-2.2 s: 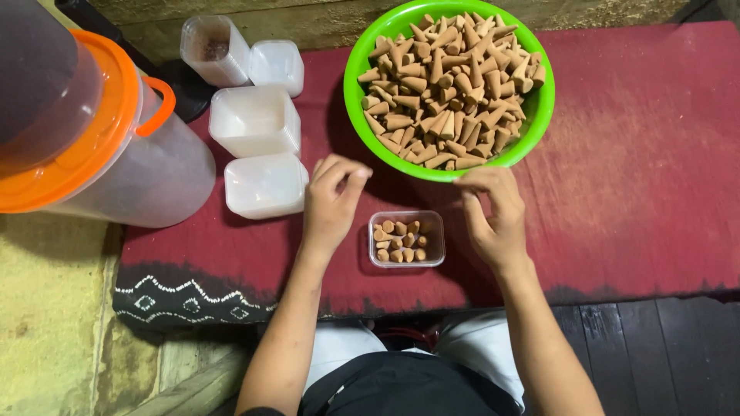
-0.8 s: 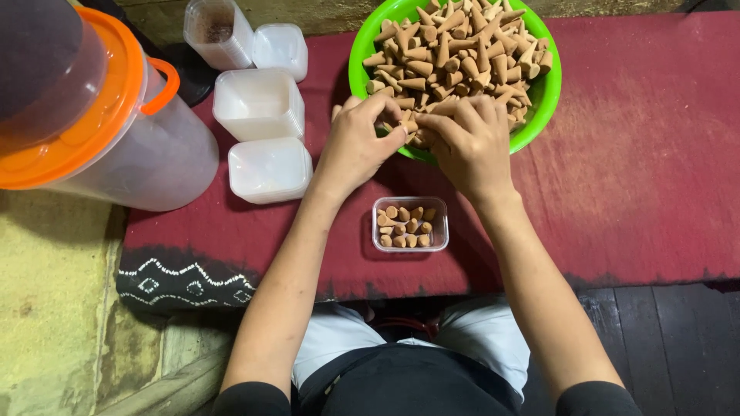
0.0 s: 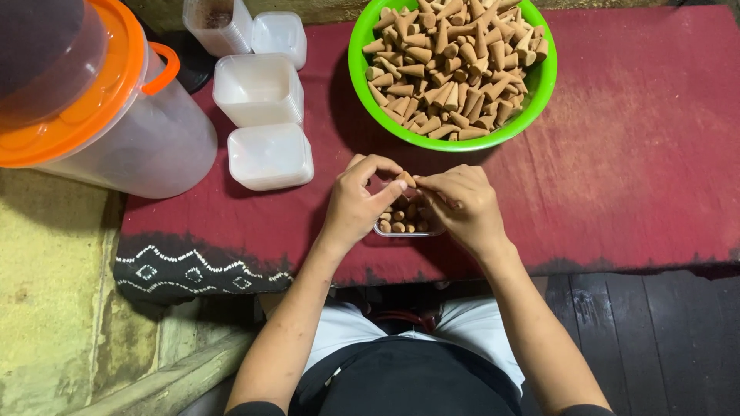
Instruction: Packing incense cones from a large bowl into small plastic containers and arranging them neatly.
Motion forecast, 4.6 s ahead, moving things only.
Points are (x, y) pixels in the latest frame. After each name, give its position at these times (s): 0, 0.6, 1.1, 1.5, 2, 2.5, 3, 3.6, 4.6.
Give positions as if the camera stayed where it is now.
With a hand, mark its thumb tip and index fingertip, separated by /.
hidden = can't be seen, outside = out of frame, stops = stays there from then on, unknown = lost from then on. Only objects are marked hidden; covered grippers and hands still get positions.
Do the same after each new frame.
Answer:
brown incense cone: (406, 179) (407, 192) stops
left hand: (405, 184)/(400, 171) (404, 196)/(401, 189) (412, 197)/(410, 197) (410, 197)/(408, 194) (395, 198)/(405, 195) (396, 200)/(404, 197) (397, 201)/(406, 197) (398, 203)/(406, 200) (377, 212)/(385, 208)

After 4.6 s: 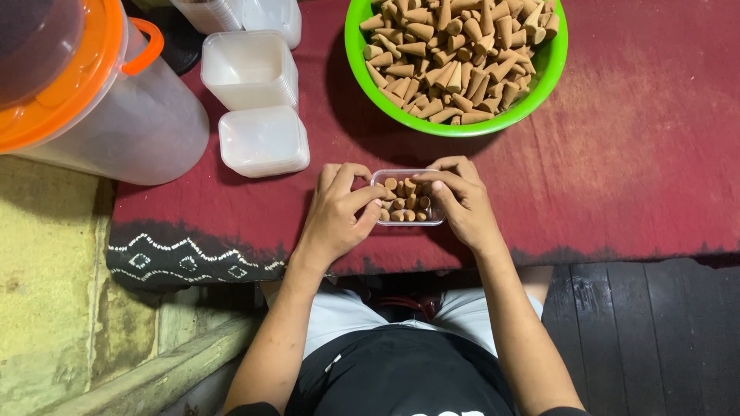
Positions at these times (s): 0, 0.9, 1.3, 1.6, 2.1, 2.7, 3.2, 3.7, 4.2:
left hand: (375, 201)/(383, 196) (373, 198)/(384, 193) (383, 196)/(388, 193) (391, 194)/(394, 188) (392, 195)/(394, 189) (387, 197)/(387, 189) (393, 208)/(391, 197) (384, 195)/(389, 184) (387, 190)/(386, 190)
right hand: (434, 182)/(416, 175) (430, 187)/(416, 180) (430, 188)/(416, 183) (430, 188)/(417, 183) (430, 188)/(416, 184) (431, 187)/(417, 183) (432, 187)/(417, 181) (430, 191)/(417, 184) (407, 215)/(403, 195)

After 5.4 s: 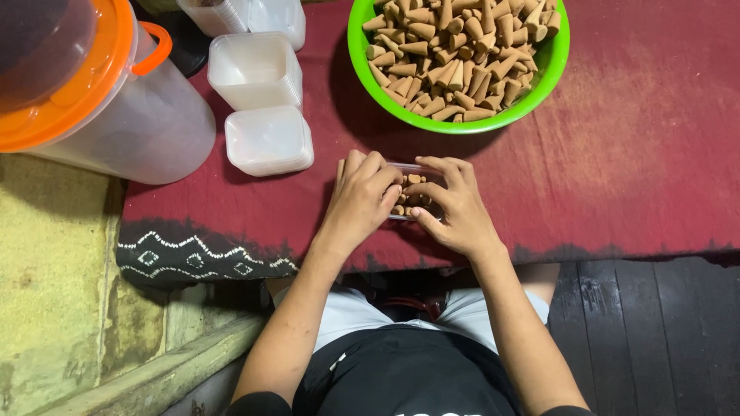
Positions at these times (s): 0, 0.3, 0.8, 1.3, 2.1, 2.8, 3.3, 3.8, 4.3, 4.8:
left hand: (397, 190)/(396, 188) (396, 189)/(400, 186) (396, 190)/(395, 188) (394, 200)/(398, 189) (385, 196)/(389, 187) (369, 180)/(377, 179) (367, 189)/(379, 184) (370, 187)/(379, 179) (367, 195)/(370, 189) (381, 196)/(380, 187)
right hand: (409, 211)/(407, 192) (409, 210)/(406, 193) (410, 210)/(404, 191) (410, 210)/(404, 193) (409, 209)/(407, 175) (409, 208)/(407, 177) (411, 207)/(406, 181) (423, 201)/(411, 170) (438, 194)/(421, 181) (436, 192)/(421, 179)

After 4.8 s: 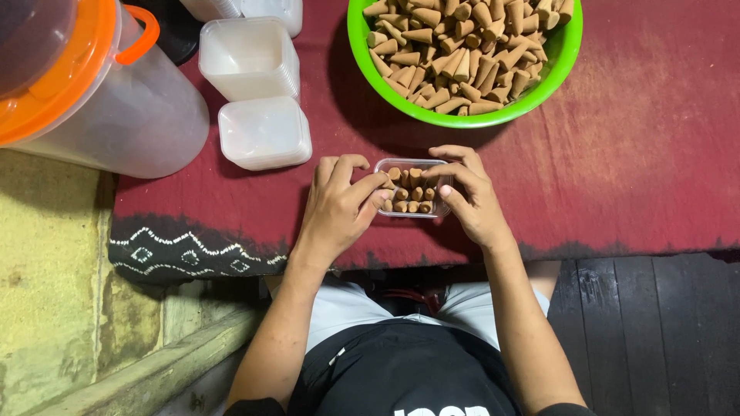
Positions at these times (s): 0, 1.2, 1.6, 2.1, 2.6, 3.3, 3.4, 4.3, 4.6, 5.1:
tan incense cone: (452, 65) (452, 65) (452, 65) (452, 65) (457, 62) (421, 80) (423, 89) (396, 184) stops
left hand: (385, 192)/(383, 182) (362, 171)/(357, 192) (351, 160)/(356, 173) (416, 63)/(415, 69) (426, 68)/(421, 73) (426, 73)/(422, 61) (426, 87)/(424, 74) (394, 185)/(398, 177) (398, 185)/(397, 180) (385, 184)/(388, 180)
right hand: (442, 188)/(426, 174) (458, 168)/(453, 158) (471, 165)/(469, 162) (471, 94)/(470, 78) (463, 80)/(462, 66) (434, 90)/(431, 82) (437, 103)/(432, 95) (437, 173)/(428, 163) (430, 178)/(419, 168) (430, 180)/(418, 172)

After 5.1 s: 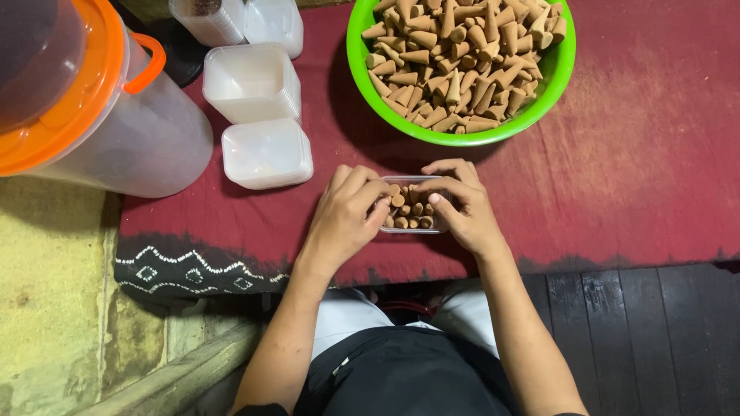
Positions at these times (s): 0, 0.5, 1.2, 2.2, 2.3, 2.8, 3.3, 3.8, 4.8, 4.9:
left hand: (385, 201)/(387, 197) (374, 202)/(381, 201) (398, 234)/(395, 203) (396, 246)/(394, 202) (399, 247)/(396, 205) (388, 245)/(390, 191) (370, 219)/(374, 188) (361, 196)/(357, 214) (421, 73)/(440, 63) (431, 73)/(443, 64)
right hand: (429, 197)/(417, 189) (410, 225)/(403, 203) (430, 206)/(412, 186) (432, 210)/(413, 195) (432, 211)/(413, 195) (428, 200)/(413, 191) (444, 182)/(426, 174) (446, 175)/(450, 179) (481, 72)/(466, 59) (475, 75)/(462, 67)

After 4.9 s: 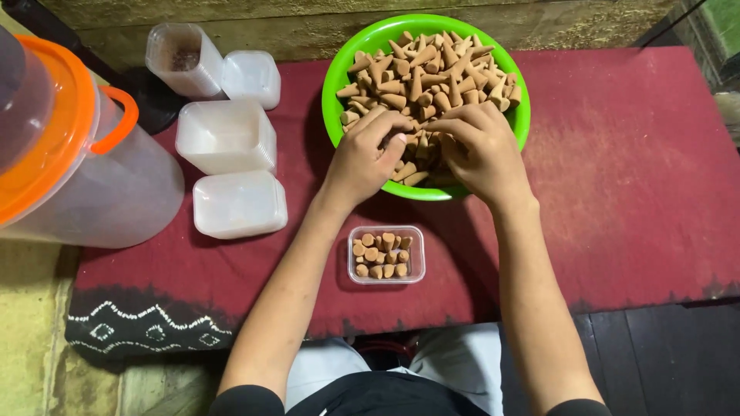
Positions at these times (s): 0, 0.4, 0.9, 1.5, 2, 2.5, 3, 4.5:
pale incense cone: (422, 146) (421, 147) (419, 148) (418, 150) (420, 150) (417, 152) (393, 215) (385, 251)
left hand: (403, 133)/(414, 126) (401, 151)/(394, 146) (403, 153)/(399, 152) (416, 157)/(406, 147) (418, 160)/(411, 138) (412, 158)/(410, 144) (385, 224)/(388, 209) (381, 256)/(380, 254)
right hand: (443, 134)/(431, 128) (436, 139)/(422, 136) (443, 135)/(430, 131) (435, 142)/(432, 139) (435, 144)/(436, 144) (434, 153)/(433, 153) (411, 216)/(411, 216) (405, 258)/(388, 241)

